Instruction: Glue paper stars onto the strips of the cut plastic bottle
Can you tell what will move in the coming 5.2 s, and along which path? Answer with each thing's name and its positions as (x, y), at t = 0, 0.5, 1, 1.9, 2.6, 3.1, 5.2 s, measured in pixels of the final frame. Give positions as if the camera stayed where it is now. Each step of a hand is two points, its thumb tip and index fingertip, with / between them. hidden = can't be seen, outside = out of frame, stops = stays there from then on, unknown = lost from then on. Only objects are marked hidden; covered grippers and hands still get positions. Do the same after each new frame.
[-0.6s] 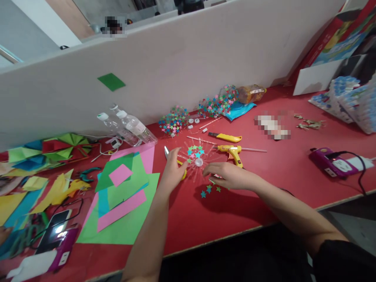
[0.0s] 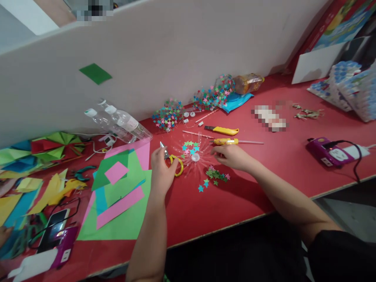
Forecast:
yellow hot glue gun: (228, 143) (228, 143) (228, 143) (228, 143) (229, 145) (236, 125) (223, 148)
left hand: (176, 158)/(170, 146) (179, 159)/(180, 156) (179, 155)/(180, 153) (197, 156)/(197, 161) (188, 149)/(186, 152) (187, 148)/(187, 151) (192, 149)/(194, 152)
right hand: (218, 156)/(212, 156) (210, 163)/(207, 165) (212, 166)/(212, 168) (212, 167)/(213, 169) (229, 150)/(236, 152) (234, 136)/(235, 133) (215, 154)/(210, 151)

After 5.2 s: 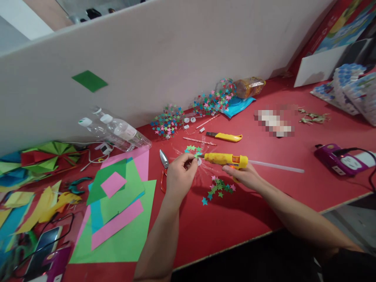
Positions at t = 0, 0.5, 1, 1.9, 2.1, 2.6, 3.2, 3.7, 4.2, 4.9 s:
yellow hot glue gun: (230, 161) (241, 142) (236, 149) (224, 148) stops
left hand: (196, 160)/(197, 163) (187, 156)/(188, 159) (185, 157)/(186, 160) (187, 155)/(188, 160) (192, 162)/(196, 165) (208, 174)/(204, 161) (210, 177)/(204, 163) (212, 178)/(208, 163) stops
right hand: (221, 167)/(214, 162) (235, 154)/(233, 151) (233, 155)/(244, 162) (206, 149)/(207, 150) (213, 154)/(214, 155) (211, 156)/(212, 158) (206, 155)/(206, 160) (205, 156)/(206, 160) stops

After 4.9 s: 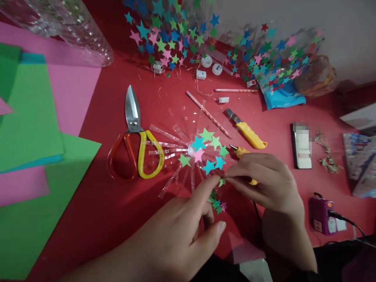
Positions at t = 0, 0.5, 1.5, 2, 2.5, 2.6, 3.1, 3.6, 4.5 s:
cut clear plastic bottle with paper stars: (201, 154) (201, 154) (199, 151) (205, 158) (208, 158) (209, 157) (212, 158) (212, 156) (213, 155)
small green paper star: (222, 182) (211, 185) hidden hidden hidden hidden hidden hidden hidden
left hand: (222, 222)/(226, 179) (214, 191)/(215, 188) (202, 178)/(197, 191) (204, 177)/(195, 190) (207, 176)/(197, 187) (209, 175)/(198, 185) (212, 178)/(202, 189) (212, 182)/(204, 189) (215, 192)/(214, 193)
right hand: (229, 177)/(226, 180) (218, 179)/(216, 179) (216, 182)/(211, 178) (236, 179)/(228, 174) (239, 174)/(230, 171) (241, 176)/(231, 172) (242, 172)/(237, 172) (238, 167)/(234, 162) (220, 186)/(220, 182)

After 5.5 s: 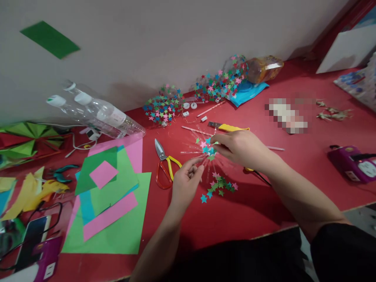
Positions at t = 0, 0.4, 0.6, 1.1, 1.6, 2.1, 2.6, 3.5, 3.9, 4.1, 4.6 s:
cut clear plastic bottle with paper stars: (208, 150) (210, 150) (212, 148) (215, 154) stops
left hand: (203, 166)/(203, 161) (184, 156)/(182, 148) (193, 156)/(192, 149) (195, 166)/(194, 162) (197, 163)/(199, 160) (196, 165)/(198, 163) (196, 165)/(198, 163) (196, 165)/(198, 163) (186, 161)/(184, 156) (193, 161)/(192, 152) (198, 170)/(196, 163)
right hand: (215, 144)/(216, 146) (224, 141)/(223, 144) (224, 141)/(216, 141) (230, 139)/(221, 137) (230, 160)/(220, 155) (225, 163)/(217, 157) (224, 162)/(218, 159) (235, 160)/(228, 156) (241, 149)/(236, 141) (234, 152)/(232, 145) (235, 154)/(225, 148)

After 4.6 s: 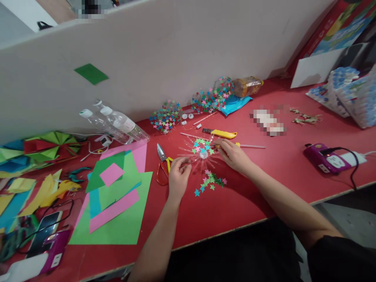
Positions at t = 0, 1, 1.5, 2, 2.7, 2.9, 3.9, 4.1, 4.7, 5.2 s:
cut clear plastic bottle with paper stars: (203, 151) (203, 153) (203, 153) (203, 153) (203, 153) (203, 152) (191, 137) (189, 140) (185, 139) (184, 140)
left hand: (190, 165)/(189, 159) (184, 167)/(185, 164) (170, 161)/(172, 169) (180, 163)/(180, 170) (186, 171)/(183, 167) (199, 163)/(189, 147) (198, 146)/(192, 140) (196, 147)/(191, 141) stops
right hand: (219, 149)/(211, 146) (223, 145)/(219, 140) (226, 143)/(222, 138) (226, 143)/(223, 138) (224, 143)/(220, 142) (218, 145)/(216, 147) (223, 128)/(213, 127) (206, 137)/(194, 133) (196, 140)/(189, 138) (199, 140)/(194, 143)

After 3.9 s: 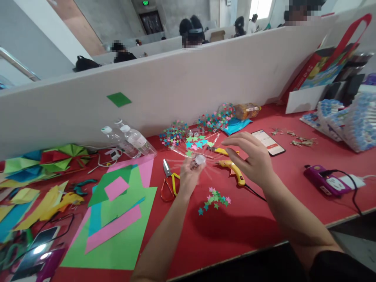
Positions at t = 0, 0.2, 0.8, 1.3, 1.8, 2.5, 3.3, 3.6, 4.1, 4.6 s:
right hand: (229, 150)/(221, 149) (215, 157)/(206, 153) (205, 158)/(199, 157) (208, 158)/(203, 161) (207, 158)/(206, 161) (207, 157)/(203, 156) (207, 156)/(205, 158) (207, 156)/(206, 160) (215, 156)/(208, 156) (206, 162)/(205, 164)

